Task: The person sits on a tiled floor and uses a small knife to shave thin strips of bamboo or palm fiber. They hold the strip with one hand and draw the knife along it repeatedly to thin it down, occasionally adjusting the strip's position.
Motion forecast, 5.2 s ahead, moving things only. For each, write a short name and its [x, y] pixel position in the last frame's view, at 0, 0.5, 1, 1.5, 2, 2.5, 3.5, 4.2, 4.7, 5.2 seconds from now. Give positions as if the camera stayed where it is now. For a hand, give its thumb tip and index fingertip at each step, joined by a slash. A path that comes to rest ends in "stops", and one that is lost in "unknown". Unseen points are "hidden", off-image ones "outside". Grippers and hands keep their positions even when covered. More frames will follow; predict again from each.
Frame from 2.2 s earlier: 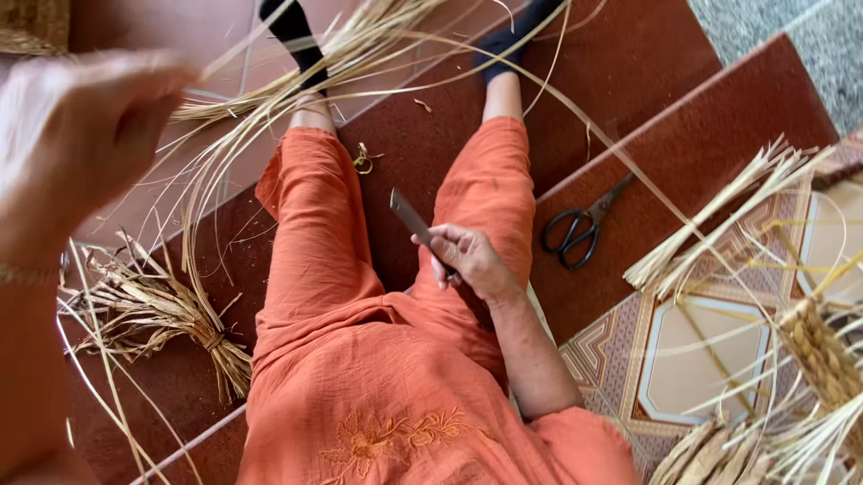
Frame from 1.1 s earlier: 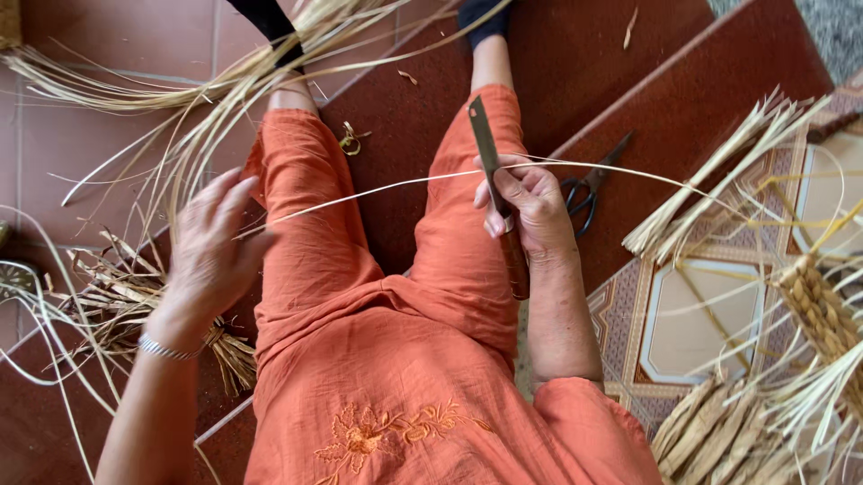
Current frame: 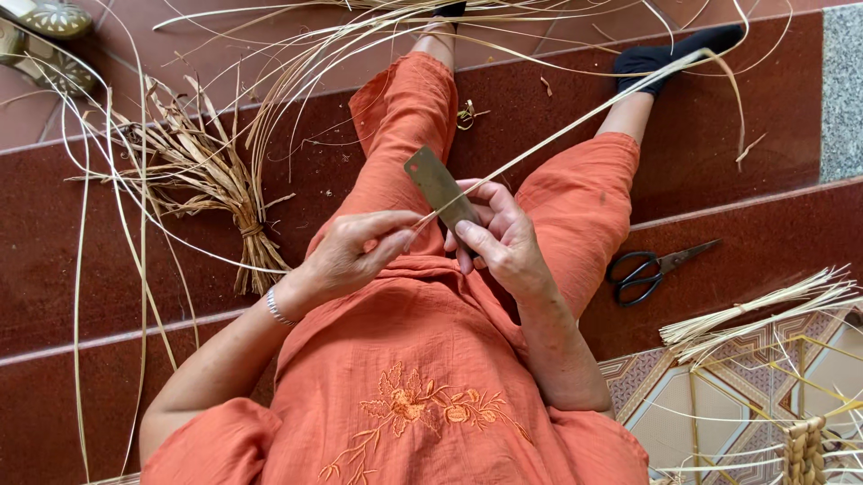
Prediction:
knife with wooden handle: [462, 224] [486, 219] [520, 211] [549, 208] [527, 225] [548, 220] [507, 229] [531, 226] [498, 235] [516, 236]
long thin bamboo strip: [429, 217] [452, 217] [458, 218] [457, 216] [477, 204] [486, 213] [448, 210] [429, 217] [481, 215] [478, 226]
left hand: [409, 239]/[417, 218] [431, 235]/[437, 224] [418, 244]/[423, 233] [402, 244]/[411, 235] [451, 220]/[452, 209] [457, 231]/[458, 224] [409, 235]/[415, 219] [382, 232]/[384, 223] [472, 222]/[474, 212] [454, 239]/[459, 239]
right hand: [462, 223]/[456, 191] [487, 215]/[487, 192] [518, 202]/[518, 183] [552, 195]/[553, 175] [530, 205]/[532, 187] [550, 205]/[555, 188] [507, 209]/[504, 185] [534, 206]/[529, 172] [499, 220]/[499, 187] [518, 221]/[522, 205]

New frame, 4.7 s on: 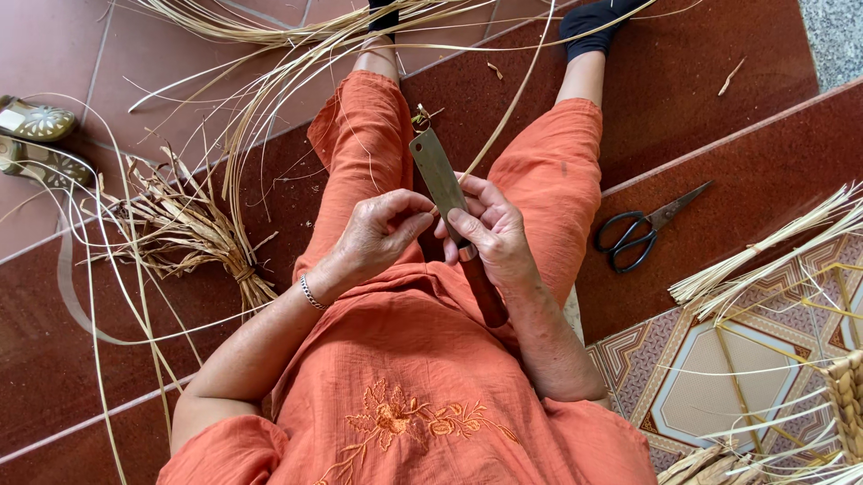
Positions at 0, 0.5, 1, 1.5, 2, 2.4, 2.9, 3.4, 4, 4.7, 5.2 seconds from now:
knife with wooden handle: [457, 226] [473, 223] [494, 210] [522, 198] [568, 185] [599, 180] [552, 202] [582, 202] [616, 189] [621, 199] [493, 224]
long thin bamboo strip: [437, 210] [435, 222] [428, 226] [426, 226] [438, 221] [448, 215] [475, 204] [469, 221] [474, 221] [417, 156] [463, 205]
left hand: [430, 219]/[431, 209] [414, 241]/[423, 239] [393, 252]/[402, 252] [370, 262]/[380, 263] [349, 267]/[360, 266] [341, 263]/[356, 260] [430, 230]/[433, 227] [401, 254]/[409, 254] [380, 263]/[384, 264] [370, 199]/[371, 186] [446, 210]/[453, 208]
right hand: [453, 212]/[449, 178] [470, 208]/[473, 191] [493, 194]/[499, 179] [521, 182]/[527, 167] [569, 164]/[578, 155] [605, 156]/[615, 149] [553, 186]/[563, 170] [584, 183]/[595, 171] [618, 171]/[627, 163] [627, 179]/[627, 170] [494, 212]/[484, 175]

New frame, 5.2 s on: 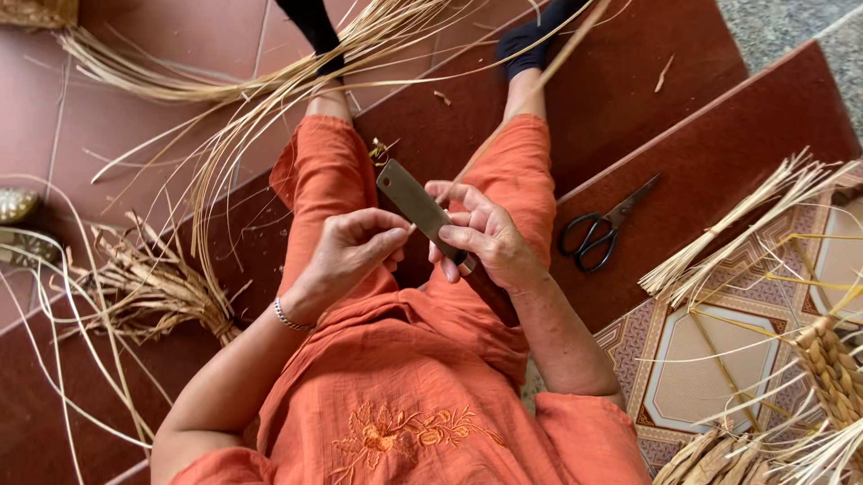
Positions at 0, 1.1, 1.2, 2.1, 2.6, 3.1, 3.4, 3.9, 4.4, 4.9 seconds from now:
knife with wooden handle: [446, 241] [456, 244] [457, 243] [496, 215] [532, 197] [574, 172] [602, 157] [508, 179] [411, 239] [428, 222]
long thin bamboo strip: [415, 226] [414, 245] [415, 247] [413, 254] [419, 254] [421, 253] [386, 209] [362, 194] [367, 226] [363, 245]
left hand: [400, 233]/[408, 230] [398, 263]/[406, 267] [396, 267]/[404, 270] [360, 297]/[369, 298] [344, 312]/[354, 311] [325, 321]/[336, 320] [303, 303]/[317, 301] [330, 244]/[340, 248] [354, 240]/[366, 240] [340, 275]/[350, 275]
right hand: [445, 229]/[431, 194] [449, 229]/[448, 219] [454, 226]/[453, 215] [495, 197]/[497, 185] [532, 174]/[535, 165] [573, 152]/[576, 145] [603, 131]/[606, 115] [513, 148]/[516, 113] [398, 222]/[385, 201] [419, 201]/[415, 188]

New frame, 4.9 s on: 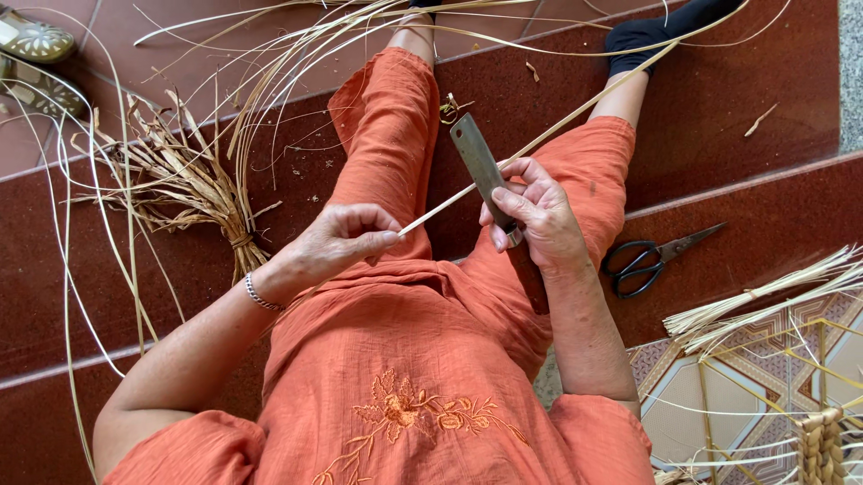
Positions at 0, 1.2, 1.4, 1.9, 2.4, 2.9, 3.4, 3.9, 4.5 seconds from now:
knife with wooden handle: [503, 213] [485, 235] [495, 227] [529, 215] [586, 191] [501, 220] [601, 185] [722, 202] [457, 251]
long thin bamboo strip: [427, 216] [432, 228] [436, 229] [437, 233] [446, 216] [427, 224] [429, 212] [465, 185] [425, 220]
left hand: [395, 240]/[401, 241] [410, 252]/[410, 242] [407, 258]/[410, 250] [391, 269]/[392, 264] [372, 266]/[375, 263] [380, 257]/[385, 260] [353, 245]/[357, 246] [339, 223]/[342, 222] [414, 228]/[416, 222]
right hand: [502, 189]/[500, 172] [479, 212]/[478, 199] [495, 205]/[494, 190] [529, 192]/[529, 180] [593, 155]/[591, 143] [503, 197]/[496, 179] [615, 134]/[616, 113] [802, 118]/[789, 118] [456, 234]/[447, 209]

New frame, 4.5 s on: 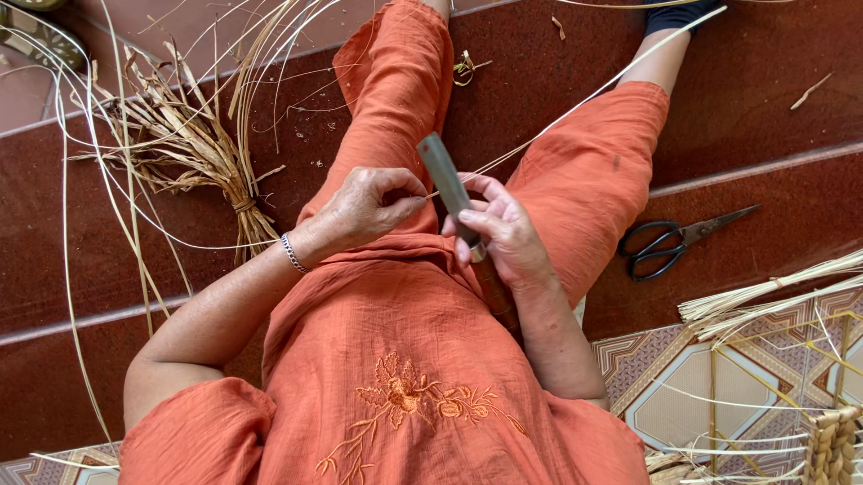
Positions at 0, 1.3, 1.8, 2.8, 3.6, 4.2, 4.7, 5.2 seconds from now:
knife with wooden handle: [467, 229] [467, 215] [465, 216] [467, 221] [458, 230] [482, 223] [512, 212] [484, 227]
long thin bamboo strip: [434, 194] [435, 184] [433, 201] [428, 210] [430, 214] [432, 222] stops
left hand: [422, 203]/[425, 196] [429, 197]/[429, 193] [428, 210]/[427, 212] [418, 220]/[420, 226] [434, 216]/[436, 217] [411, 233]/[412, 241] [386, 243]/[389, 249] [414, 243]/[416, 238]
right hand: [466, 211]/[458, 183] [461, 185]/[461, 159] [460, 193]/[456, 181] [463, 199]/[458, 187] [451, 209]/[447, 196] [484, 206]/[482, 195] [513, 192]/[517, 178] [485, 210]/[485, 196]

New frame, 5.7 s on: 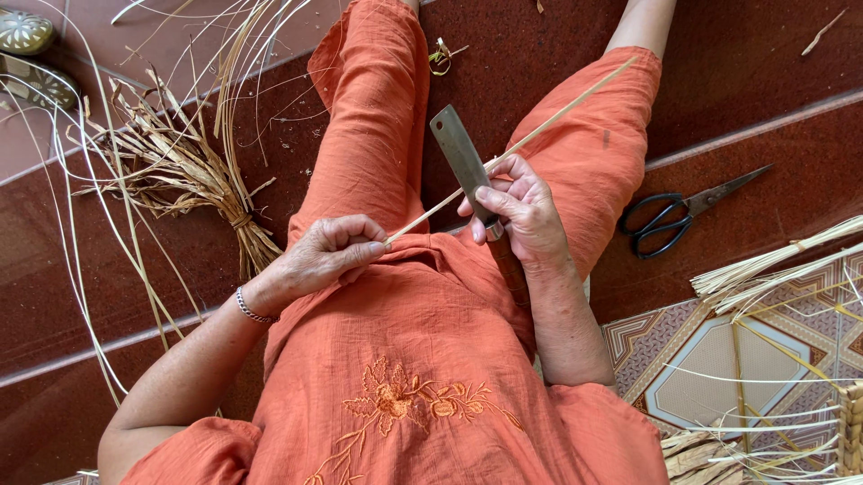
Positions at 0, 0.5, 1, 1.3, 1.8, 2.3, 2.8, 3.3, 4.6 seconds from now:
knife with wooden handle: [484, 206] [534, 176] [582, 153] [463, 217] [465, 212] [454, 223] [489, 207] [534, 186] [554, 125]
long thin bamboo strip: [418, 220] [425, 211] [421, 174] [412, 196] [423, 208] [415, 217] [419, 220] [427, 213] hidden
left hand: [386, 247]/[392, 253] [359, 253]/[365, 258] [355, 222]/[352, 217] [402, 211]/[391, 205] [416, 218]/[422, 217] [412, 226]/[416, 226] [382, 247]/[387, 243] [352, 261]/[359, 255] outside
right hand: [486, 187]/[490, 172] [535, 151]/[542, 136] [595, 127]/[595, 112] [462, 198]/[455, 167] [459, 189]/[452, 171] [452, 202]/[448, 191] [490, 187]/[487, 177] [538, 161]/[541, 152] [536, 55]/[528, 55]

